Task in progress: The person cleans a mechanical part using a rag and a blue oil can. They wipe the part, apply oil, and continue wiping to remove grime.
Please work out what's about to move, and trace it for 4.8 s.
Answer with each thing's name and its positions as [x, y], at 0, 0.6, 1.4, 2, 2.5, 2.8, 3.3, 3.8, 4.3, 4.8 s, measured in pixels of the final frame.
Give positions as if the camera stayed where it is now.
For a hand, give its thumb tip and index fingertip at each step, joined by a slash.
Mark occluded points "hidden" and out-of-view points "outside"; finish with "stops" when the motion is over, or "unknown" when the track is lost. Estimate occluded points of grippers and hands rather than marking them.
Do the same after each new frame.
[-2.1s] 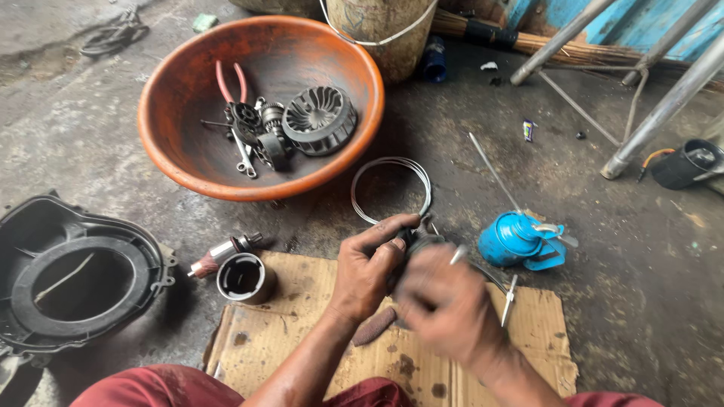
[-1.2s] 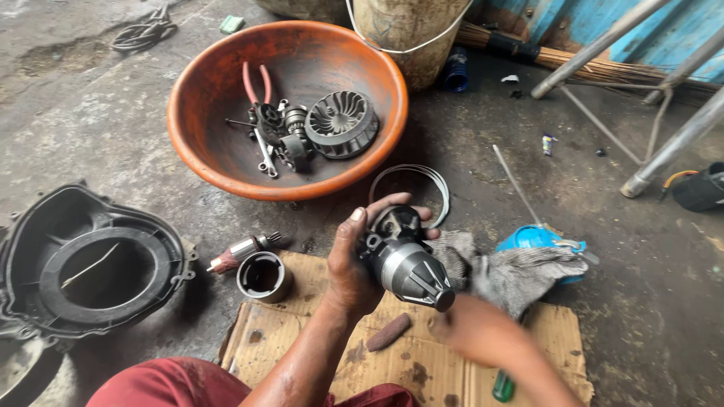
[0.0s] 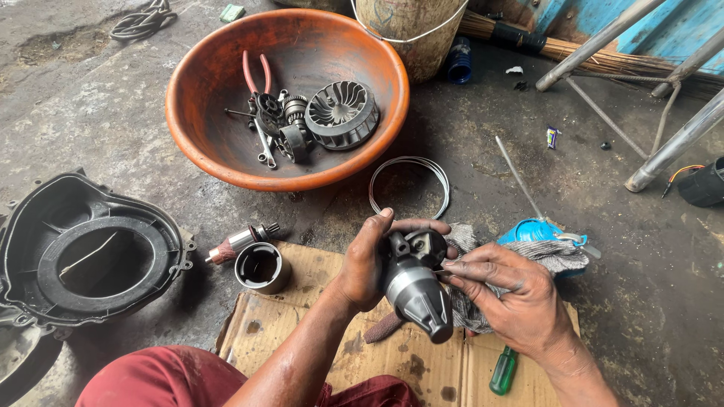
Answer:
black and silver starter motor housing: [415, 283] [422, 302] [417, 294] [418, 297] [417, 297] [416, 298] [414, 296] [416, 293] [398, 231] [397, 254]
flat grey abrasive strip: [443, 271] hidden hidden hidden hidden hidden hidden hidden [452, 274] [442, 320]
left hand: [385, 204]/[446, 226] [408, 218]/[442, 254] [399, 217]/[438, 256] [402, 219]/[435, 257] [402, 218]/[435, 255] [402, 217]/[435, 256] [404, 217]/[433, 253] [402, 212]/[430, 249] [355, 199]/[417, 212] [361, 193]/[410, 194]
right hand: [454, 284]/[447, 263] [452, 293]/[423, 289] [454, 286]/[428, 275] [455, 288]/[425, 275] [450, 288]/[424, 275] [446, 289]/[420, 281] [436, 294]/[417, 288] [447, 289]/[427, 281] [452, 266]/[450, 245] [454, 323]/[446, 311]

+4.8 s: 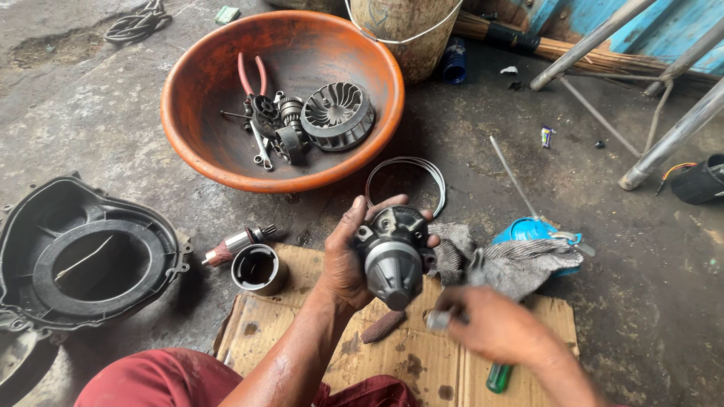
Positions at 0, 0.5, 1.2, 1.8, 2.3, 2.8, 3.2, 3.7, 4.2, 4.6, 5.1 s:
black and silver starter motor housing: [393, 254] [391, 244] [393, 252] [396, 255] [408, 299] [423, 321] [424, 333] [422, 339] [425, 353] [405, 325] [372, 268]
blue oil can body: [520, 233] [520, 233] [520, 233] [528, 251] [532, 251] [535, 242] [540, 239] [549, 234] [524, 239] [504, 235] [526, 238]
blue oil can pump top with long spout: [543, 228] [543, 228] [543, 228] [555, 229] [570, 223] [581, 219] [574, 221] [569, 220] [548, 222] [523, 227] [542, 216]
flat grey abrasive strip: [438, 320] [415, 347] stops
left hand: [356, 194]/[406, 194] [368, 206]/[401, 214] [369, 211]/[396, 219] [371, 212]/[396, 220] [419, 241]/[431, 267] [438, 275]/[452, 285] [442, 291]/[459, 294] [441, 297]/[462, 301] [472, 298]/[453, 325] [431, 277]/[431, 244] [519, 271]/[499, 205]
right hand: [450, 323]/[442, 311] [544, 252]/[592, 225] [554, 239]/[585, 208] [562, 241]/[564, 228] [569, 228]/[583, 227] [583, 222]/[596, 219] [571, 229]/[590, 225] [569, 231]/[591, 230] [555, 230]/[567, 219] [531, 230]/[537, 221] [535, 226]/[548, 224]

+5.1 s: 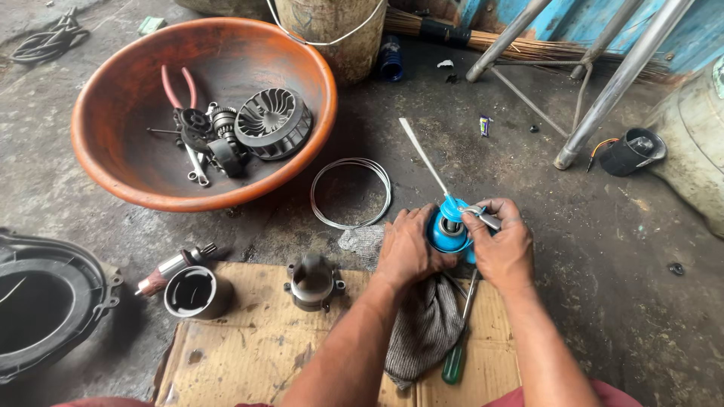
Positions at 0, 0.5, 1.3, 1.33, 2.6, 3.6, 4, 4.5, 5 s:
black and silver starter motor housing: [312, 283] [312, 283] [312, 283] [312, 283] [312, 283] [346, 262] [379, 282] [378, 274] [380, 265]
blue oil can body: [448, 232] [445, 230] [442, 231] [442, 231] [444, 239] [424, 248] stops
blue oil can pump top with long spout: [455, 209] [463, 205] [455, 219] [455, 218] [504, 199] [484, 198] [436, 212] [426, 218] [445, 221]
left hand: [455, 263]/[431, 201] [449, 259]/[429, 205] [446, 265]/[432, 211] [446, 267]/[431, 208] [442, 273]/[431, 213] [345, 303]/[332, 244] [376, 326]/[389, 267] [371, 319]/[391, 268] [372, 305]/[366, 250]
right hand: [466, 218]/[478, 215] [482, 206]/[490, 204] [457, 217]/[461, 213] [459, 216]/[461, 212] [520, 191]/[508, 198] [511, 193]/[492, 204] [456, 206]/[450, 203] [440, 221]/[441, 199] [459, 220]/[462, 198]

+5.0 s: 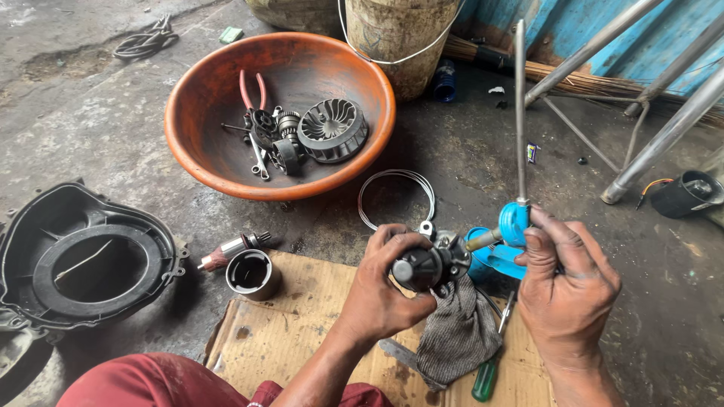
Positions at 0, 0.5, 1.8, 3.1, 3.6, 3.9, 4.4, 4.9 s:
black and silver starter motor housing: [430, 265] [414, 255] [390, 233] [393, 244] [419, 229] [375, 232] [369, 229] [368, 233]
blue oil can pump top with long spout: [517, 223] [509, 230] [543, 216] [488, 231] stops
left hand: [424, 299]/[423, 247] [423, 279]/[410, 232] [394, 257]/[379, 212] [392, 265]/[389, 217] [409, 253]/[388, 195] [330, 222]/[370, 203] [319, 205]/[363, 193] [322, 206]/[367, 197]
right hand: [522, 227]/[526, 207] [517, 237]/[522, 214] [553, 213]/[553, 207] [518, 231]/[541, 207] [409, 289]/[446, 223] [382, 294]/[421, 237] [375, 312]/[393, 253] [380, 306]/[391, 260]

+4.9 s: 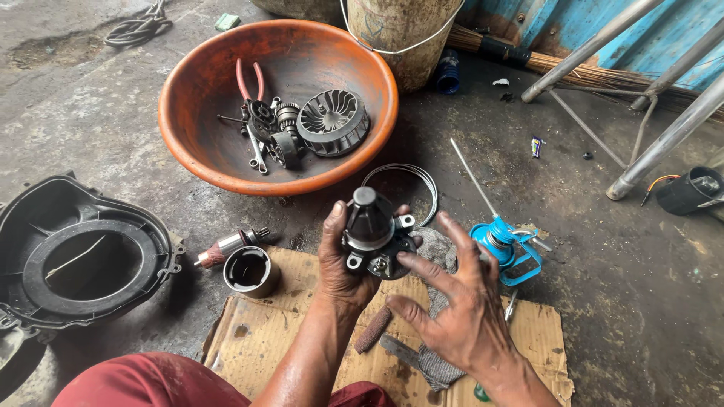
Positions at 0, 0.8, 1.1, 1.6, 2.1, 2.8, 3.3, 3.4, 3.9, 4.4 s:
black and silver starter motor housing: [374, 232] [389, 247] [381, 243] [390, 245] [397, 244] [384, 229] [389, 230] [393, 230] [398, 227] [386, 227]
left hand: [327, 205]/[374, 195] [355, 225]/[385, 210] [340, 225]/[375, 206] [356, 230]/[380, 209] [366, 223]/[387, 208] [342, 212]/[374, 202] [352, 215]/[381, 208] [355, 214]/[379, 207] [364, 212]/[371, 206] [345, 213]/[367, 206]
right hand: [388, 310]/[399, 261] [414, 282]/[414, 268] [417, 280]/[430, 264] [419, 272]/[421, 255] [419, 274]/[419, 250] [402, 299]/[396, 284] [397, 285]/[390, 273] [399, 286]/[395, 274] [405, 286]/[413, 266] [403, 284]/[399, 266]

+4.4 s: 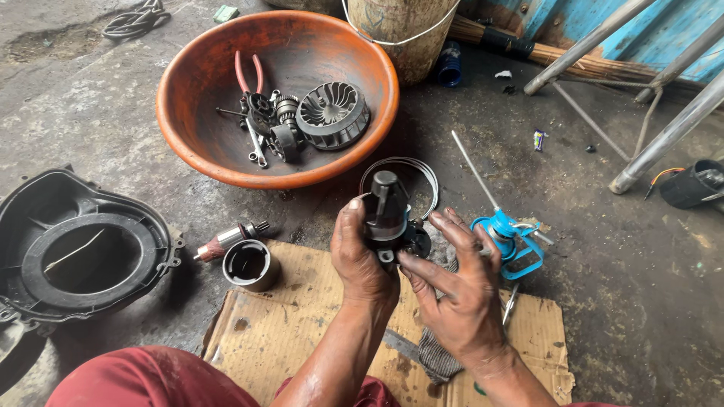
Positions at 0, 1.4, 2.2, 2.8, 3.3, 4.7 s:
black and silver starter motor housing: [388, 220] [394, 225] [394, 243] [391, 238] [391, 243] [393, 237]
left hand: [346, 206]/[369, 199] [361, 209]/[389, 194] [357, 208]/[399, 199] [350, 213]/[389, 199] [344, 220]/[395, 204] [358, 212]/[398, 202]
right hand: [405, 277]/[400, 259] [409, 275]/[412, 258] [408, 304]/[428, 255] [408, 282]/[428, 241] [421, 277]/[424, 252] [431, 264]/[433, 252]

